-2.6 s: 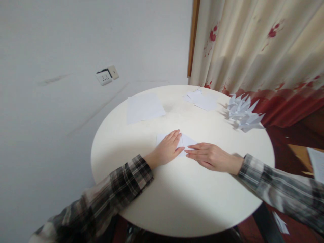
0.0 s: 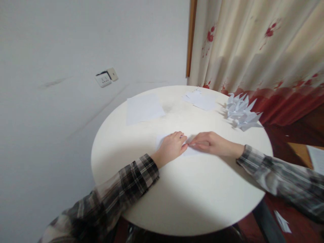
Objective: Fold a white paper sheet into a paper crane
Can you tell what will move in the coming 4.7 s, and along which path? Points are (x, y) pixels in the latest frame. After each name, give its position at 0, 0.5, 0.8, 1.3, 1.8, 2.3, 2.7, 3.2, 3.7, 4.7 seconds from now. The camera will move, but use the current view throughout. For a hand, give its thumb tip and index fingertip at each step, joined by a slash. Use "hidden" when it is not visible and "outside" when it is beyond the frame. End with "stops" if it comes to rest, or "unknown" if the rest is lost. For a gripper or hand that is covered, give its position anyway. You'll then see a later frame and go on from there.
white paper being folded: (185, 146) (189, 146) (189, 146) (188, 146) (188, 146) (188, 146) (187, 146) (188, 146) (187, 143) (185, 130)
left hand: (187, 145)/(186, 141) (187, 146)/(186, 140) (187, 145)/(186, 140) (186, 145)/(186, 140) (185, 145)/(184, 140) (185, 145)/(184, 140) (185, 145)/(184, 140) (185, 147)/(187, 138) (191, 153)/(185, 132) (178, 126)/(178, 131)
right hand: (195, 147)/(190, 148) (186, 139)/(192, 135) (188, 140)/(193, 135) (195, 145)/(199, 138) (201, 149)/(204, 141) (207, 151)/(209, 144) (209, 154)/(210, 144) (205, 146)/(210, 144) (186, 135)/(188, 129) (193, 126)/(197, 127)

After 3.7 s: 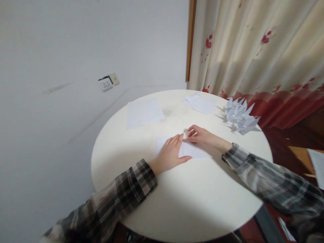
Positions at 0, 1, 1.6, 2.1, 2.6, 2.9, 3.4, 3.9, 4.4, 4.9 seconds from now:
white paper being folded: (186, 148) (184, 134) (195, 145) (197, 157) (193, 149) (191, 150) (188, 151) (189, 149) (193, 147) (194, 146)
left hand: (190, 157)/(184, 136) (177, 131)/(177, 135) (169, 129)/(170, 131) (184, 151)/(190, 145) (186, 154)/(188, 148) (184, 153)/(187, 146) (185, 152)/(187, 146) (186, 158)/(190, 156) (187, 160)/(193, 154) (186, 152)/(189, 145)
right hand: (186, 140)/(187, 133) (192, 130)/(196, 131) (196, 134)/(203, 133) (192, 146)/(192, 140) (199, 140)/(198, 135) (200, 138)/(199, 139) (200, 159)/(194, 158) (202, 162)/(192, 159) (206, 150)/(198, 143) (206, 140)/(206, 132)

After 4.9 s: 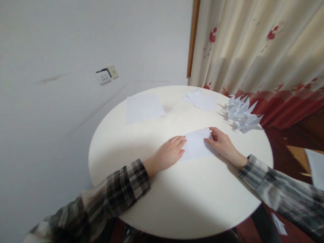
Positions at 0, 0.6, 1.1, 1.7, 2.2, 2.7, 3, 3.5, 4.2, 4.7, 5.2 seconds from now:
left hand: (184, 151)/(188, 143) (184, 151)/(187, 143) (183, 151)/(186, 143) (184, 160)/(189, 157) (183, 157)/(189, 154) (187, 153)/(189, 148) (186, 153)/(189, 144) unknown
right hand: (205, 139)/(205, 131) (203, 155)/(194, 151) (202, 160)/(192, 156) (203, 160)/(190, 158) (204, 160)/(191, 157) (203, 162)/(190, 159) (204, 162)/(190, 159) (206, 161)/(190, 159) (206, 160)/(190, 159) stops

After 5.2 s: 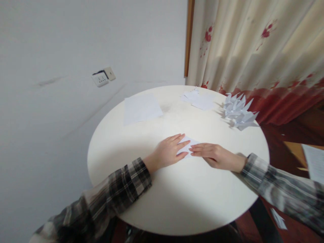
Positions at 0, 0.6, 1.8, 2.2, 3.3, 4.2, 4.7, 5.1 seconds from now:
white paper being folded: (188, 146) (189, 147) (189, 148) (190, 147) (186, 144) (184, 137) (181, 149) (182, 145)
left hand: (188, 154)/(190, 142) (190, 157)/(190, 141) (188, 157)/(189, 142) (188, 156)/(189, 142) (186, 147)/(182, 128) (182, 132)/(184, 134) (185, 134)/(183, 138) (184, 136)/(182, 139)
right hand: (203, 157)/(190, 157) (204, 152)/(194, 144) (208, 148)/(196, 148) (221, 156)/(207, 153) (189, 143)/(194, 142) (189, 138)/(195, 141) (186, 140)/(191, 147) (185, 142)/(188, 143)

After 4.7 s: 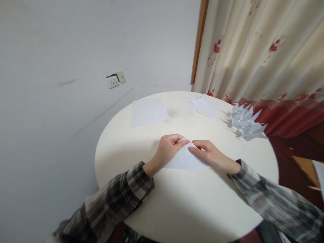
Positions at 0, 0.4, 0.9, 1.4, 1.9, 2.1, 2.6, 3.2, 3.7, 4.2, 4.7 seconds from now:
white paper being folded: (184, 157) (184, 153) (190, 141) (191, 136) (187, 136) (187, 136) (187, 137) (185, 139) (183, 136) (183, 136) (184, 133)
left hand: (189, 141)/(187, 145) (187, 143)/(185, 146) (182, 145)/(179, 145) (186, 141)/(186, 130) (186, 143)/(182, 124) (186, 143)/(182, 124) (185, 143)/(183, 124) (183, 139)/(184, 127) (190, 137)/(184, 120) (186, 135)/(181, 120) (187, 135)/(178, 117)
right hand: (190, 148)/(194, 155) (188, 149)/(191, 151) (195, 145)/(198, 139) (197, 141)/(200, 125) (191, 149)/(192, 128) (190, 153)/(191, 128) (190, 151)/(191, 130) (194, 145)/(192, 129) (192, 142)/(188, 122) (190, 140)/(185, 134) (194, 138)/(190, 130)

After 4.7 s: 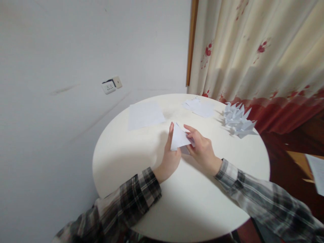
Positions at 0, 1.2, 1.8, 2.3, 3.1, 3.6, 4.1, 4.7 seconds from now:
white paper being folded: (179, 138) (179, 151) (184, 143) (184, 141) (183, 146) (183, 148) (181, 149) (186, 150)
left hand: (182, 140)/(173, 124) (174, 129)/(178, 131) (176, 137)/(181, 137) (174, 136)/(177, 135) (170, 132)/(179, 133) (169, 131)/(179, 135) (167, 130)/(177, 135) (172, 130)/(178, 137)
right hand: (188, 142)/(184, 136) (192, 148)/(186, 148) (192, 136)/(190, 137) (187, 140)/(193, 128) (177, 159)/(174, 159) (176, 159)/(175, 162) unknown

